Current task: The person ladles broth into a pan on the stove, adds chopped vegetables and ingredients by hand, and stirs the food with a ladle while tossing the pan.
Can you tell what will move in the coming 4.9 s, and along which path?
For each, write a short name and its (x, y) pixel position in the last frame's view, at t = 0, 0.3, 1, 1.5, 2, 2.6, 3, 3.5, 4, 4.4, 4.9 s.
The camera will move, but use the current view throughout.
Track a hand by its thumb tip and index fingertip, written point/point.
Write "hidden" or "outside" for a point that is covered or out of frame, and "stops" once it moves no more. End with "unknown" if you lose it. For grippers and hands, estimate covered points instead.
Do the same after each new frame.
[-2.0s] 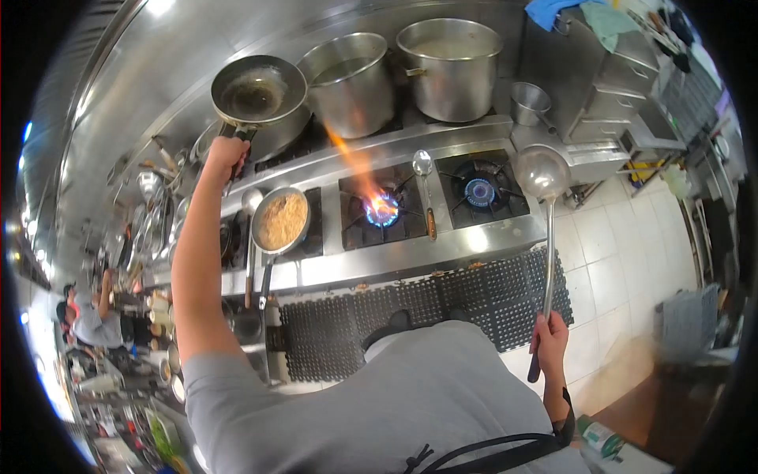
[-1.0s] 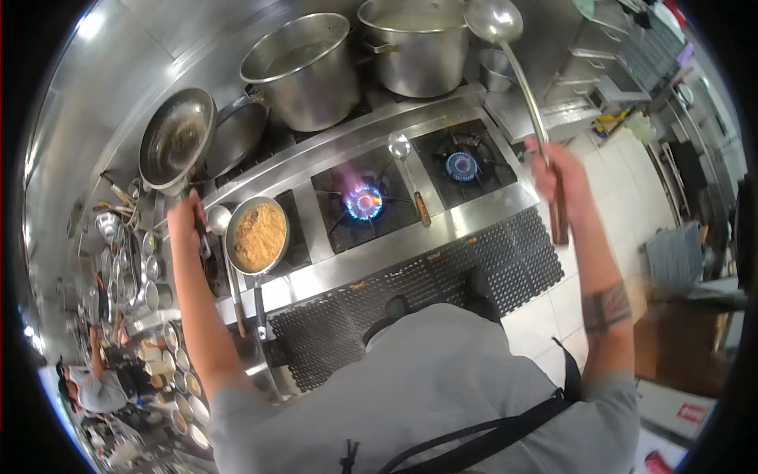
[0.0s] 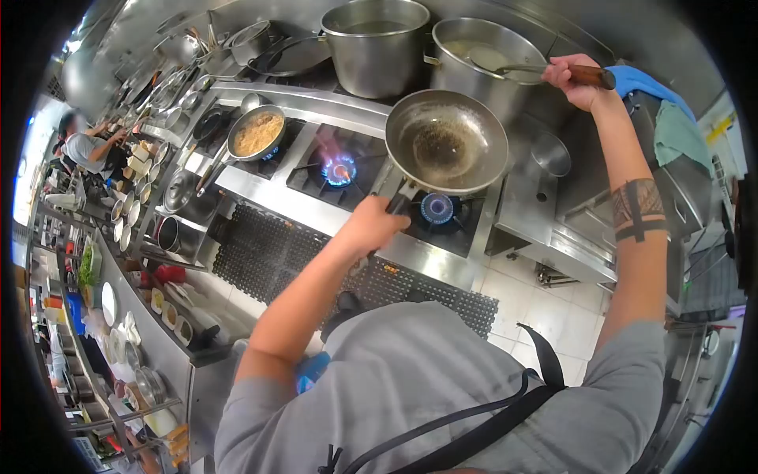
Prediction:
worn steel frying pan: (447, 142) (456, 120) (460, 115) (461, 114) (456, 112) (447, 111) (408, 126) (343, 166) (328, 159) stops
long steel ladle with wooden handle: (531, 70) (558, 70) (564, 146) (539, 66) (529, 62) (558, 31) (499, 31) (340, 173) (329, 193) (348, 187) (381, 194)
left hand: (406, 221)/(395, 225) (423, 191)/(411, 194) (425, 186)/(415, 188) (430, 188)/(419, 192) (422, 185)/(412, 191) (404, 180)/(399, 184) (351, 191)/(344, 194) (298, 224)/(296, 224) (294, 212)/(294, 214) (297, 214)/(295, 203) (362, 216)/(359, 212)
right hand: (555, 56)/(551, 65) (585, 63)/(578, 73) (589, 177)/(592, 189) (559, 95)/(560, 94) (547, 50)/(547, 55) (572, 24)/(573, 35) (539, 19)/(526, 38) (359, 175)/(354, 185) (330, 237)/(337, 214) (347, 236)/(356, 228) (374, 233)/(377, 233)

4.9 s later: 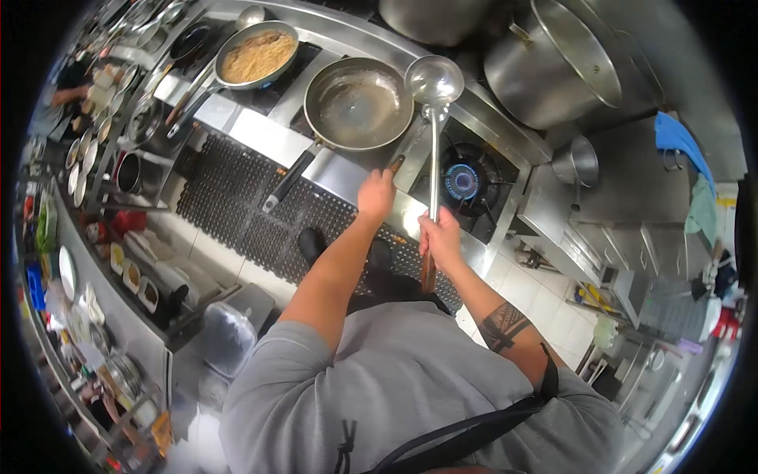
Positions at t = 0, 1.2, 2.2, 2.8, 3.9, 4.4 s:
long steel ladle with wooden handle: (435, 172) (380, 204) (364, 148) (341, 145) (367, 154) (343, 150)
left hand: (389, 184)/(386, 178) outside (118, 433)/(121, 436) (174, 259)/(178, 255) (201, 206)/(206, 211) (155, 269)/(158, 268)
right hand: (419, 219)/(422, 218) (381, 231)/(387, 234) (360, 192)/(362, 196) (318, 202)/(325, 207) (348, 206)/(354, 208) (323, 194)/(327, 197)

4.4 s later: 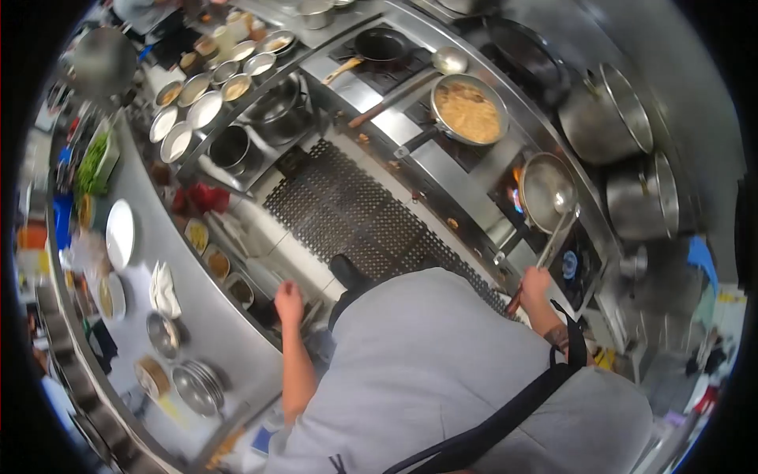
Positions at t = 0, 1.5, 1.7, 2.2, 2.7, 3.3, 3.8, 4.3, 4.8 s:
long steel ladle with wooden handle: (552, 243) (551, 247) (549, 247) hidden hidden hidden hidden (532, 182) (532, 182)
small steel mixing bowl: hidden hidden hidden hidden hidden hidden (142, 336) (355, 103) (451, 71)
shredded cabbage portion: hidden hidden hidden hidden hidden hidden (146, 343) (352, 112) hidden
left hand: (295, 283)/(294, 282) (398, 162)/(395, 163) (398, 164)/(389, 167) (341, 269)/(345, 271) (215, 448)/(208, 447) outside (150, 366)/(141, 340) (288, 155)/(287, 137) (306, 174)/(311, 170)
right hand: (528, 268)/(528, 270) (530, 260)/(527, 263) (534, 260)/(532, 264) (373, 155)/(363, 137) unknown

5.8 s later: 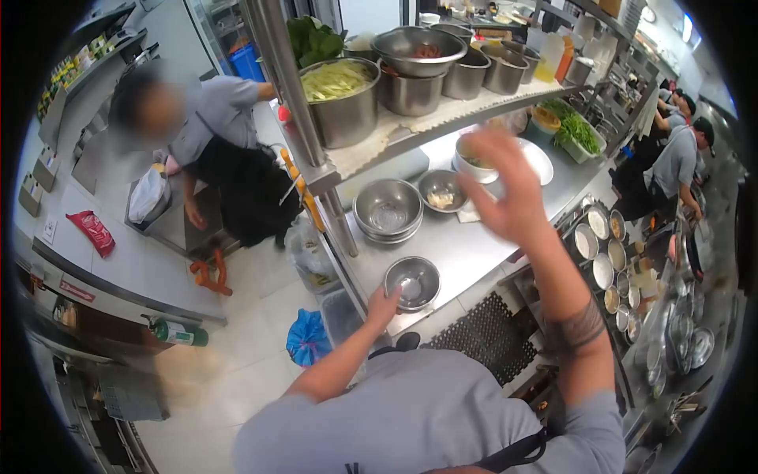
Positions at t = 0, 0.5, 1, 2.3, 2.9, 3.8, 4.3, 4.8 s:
steel mixing bowl: (418, 51) (408, 41) (432, 175) (579, 416) (401, 268) stops
portion of julienned carrots: (426, 51) (409, 48) (430, 177) outside stops
handful of carrot sticks: hidden hidden hidden hidden hidden (400, 59) (424, 46) (633, 231)
left hand: (400, 287)/(396, 285) (390, 287)/(385, 277) (407, 193)/(413, 174) (539, 396)/(533, 389) (393, 286)/(387, 288) (359, 269)/(348, 271) (419, 233)/(415, 226) (609, 215)/(624, 239)
right hand: (466, 175)/(468, 137) (434, 58)/(443, 65) (479, 181)/(475, 172) (581, 427)/(581, 422) (422, 228)/(421, 215) (399, 67)/(409, 59) (427, 36)/(437, 47) (637, 233)/(629, 226)

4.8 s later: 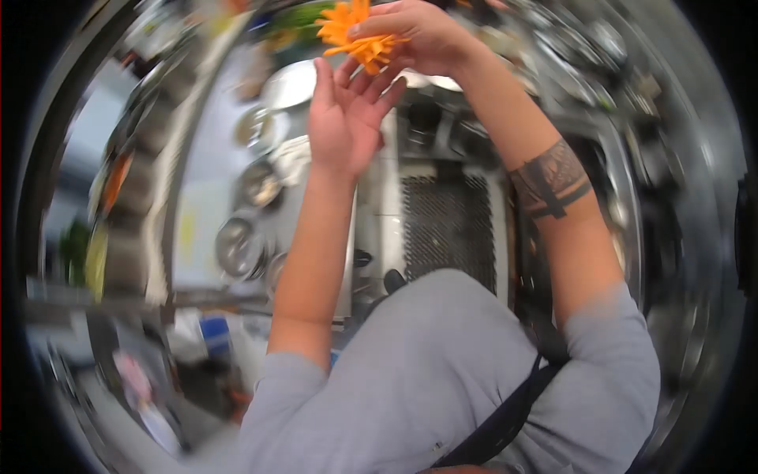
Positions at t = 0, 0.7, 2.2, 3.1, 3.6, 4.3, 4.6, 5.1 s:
handful of carrot sticks: (360, 36) (622, 250) hidden hidden hidden (608, 257) stops
pinch of chopped green vegetables: hidden hidden hidden (127, 111) outside hidden hidden hidden
left hand: (313, 60)/(370, 50) (636, 241)/(635, 237) (316, 200)/(320, 195) (339, 200)/(344, 196) (404, 189)/(410, 187) (572, 263)/(571, 263) (553, 230)/(552, 227) (550, 213)/(544, 210)
right hand: (364, 32)/(353, 37) (640, 251)/(637, 249) (148, 138)/(150, 135) (126, 104)/(125, 103) (414, 2)/outside (651, 246)/(650, 238) (651, 239)/(650, 243) (626, 251)/(627, 252)

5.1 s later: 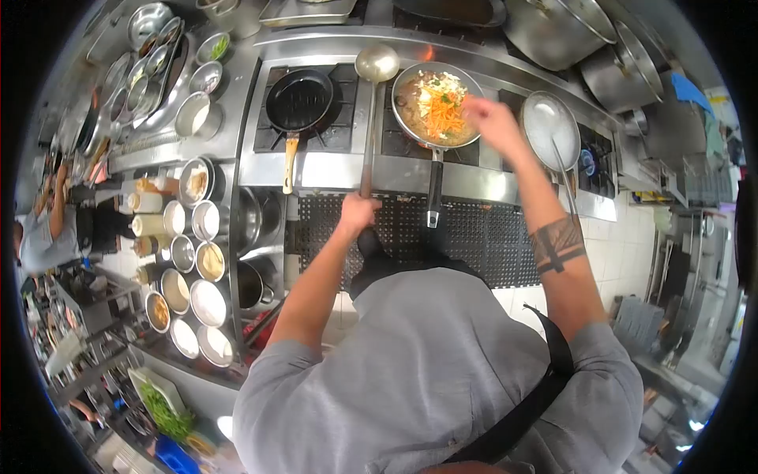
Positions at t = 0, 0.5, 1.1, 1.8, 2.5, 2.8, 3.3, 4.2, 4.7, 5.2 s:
long steel ladle with wooden handle: (371, 130) (488, 124) (517, 197) (505, 189) (503, 187) (495, 194) (494, 194) (472, 157) (466, 144) (458, 163)
frying pan of noodles: (438, 105) (438, 105) (439, 129) (437, 108) (439, 104) (439, 117) (436, 117) (435, 109) stops
left hand: (379, 204)/(374, 210) (447, 217)/(432, 210) (450, 225)/(441, 232) (440, 216)/(435, 221) (445, 205)/(441, 208) (442, 219)/(438, 222) (442, 207)/(437, 208) (446, 200)/(433, 200) (440, 200)/(427, 205) (435, 196)/(420, 192)
right hand: (465, 115)/(462, 106) (492, 217)/(503, 186) (541, 273)/(546, 245) (527, 256)/(528, 230) (531, 254)/(532, 225) (518, 266)/(522, 240) (522, 258)/(522, 231) (483, 221)/(489, 199) (475, 211)/(480, 188) (487, 222)/(503, 200)

